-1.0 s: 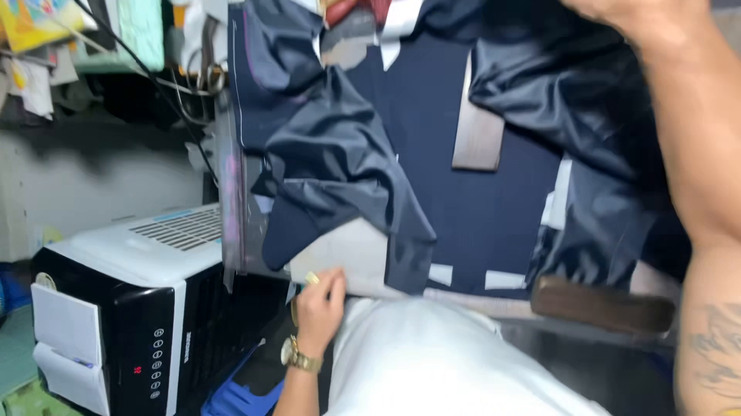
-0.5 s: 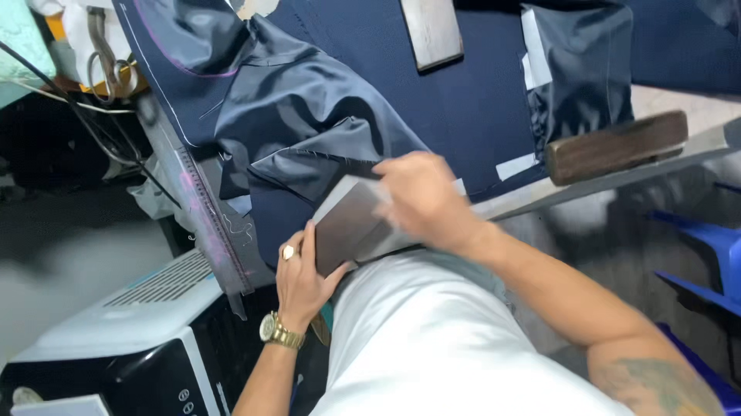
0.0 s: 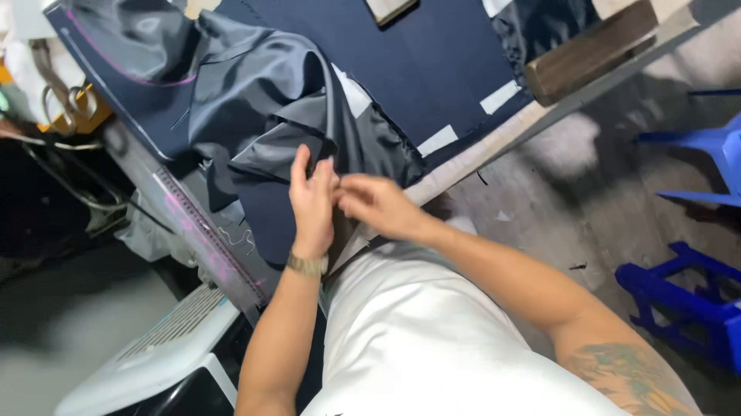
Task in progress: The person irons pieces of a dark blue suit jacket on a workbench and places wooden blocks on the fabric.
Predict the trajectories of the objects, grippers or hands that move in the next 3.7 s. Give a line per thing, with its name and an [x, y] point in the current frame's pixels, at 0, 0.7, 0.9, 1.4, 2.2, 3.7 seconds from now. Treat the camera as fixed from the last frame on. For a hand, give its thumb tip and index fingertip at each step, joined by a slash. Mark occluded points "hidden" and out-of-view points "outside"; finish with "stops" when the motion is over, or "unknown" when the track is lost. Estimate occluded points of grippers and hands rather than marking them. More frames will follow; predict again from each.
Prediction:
brown rectangular wooden block: [340, 229] [346, 220] [348, 217] [388, 185] [386, 170] [379, 176]
left hand: [325, 165]/[305, 152] [370, 190]/[377, 176] [366, 242]/[349, 214] [386, 212]/[379, 183] [381, 199]/[377, 169] [470, 167]/[462, 152]
right hand: [335, 200]/[326, 183] [451, 176]/[477, 160] [433, 173]/[459, 160] [416, 175]/[426, 174] [410, 180]/[417, 177] [579, 82]/[573, 48]

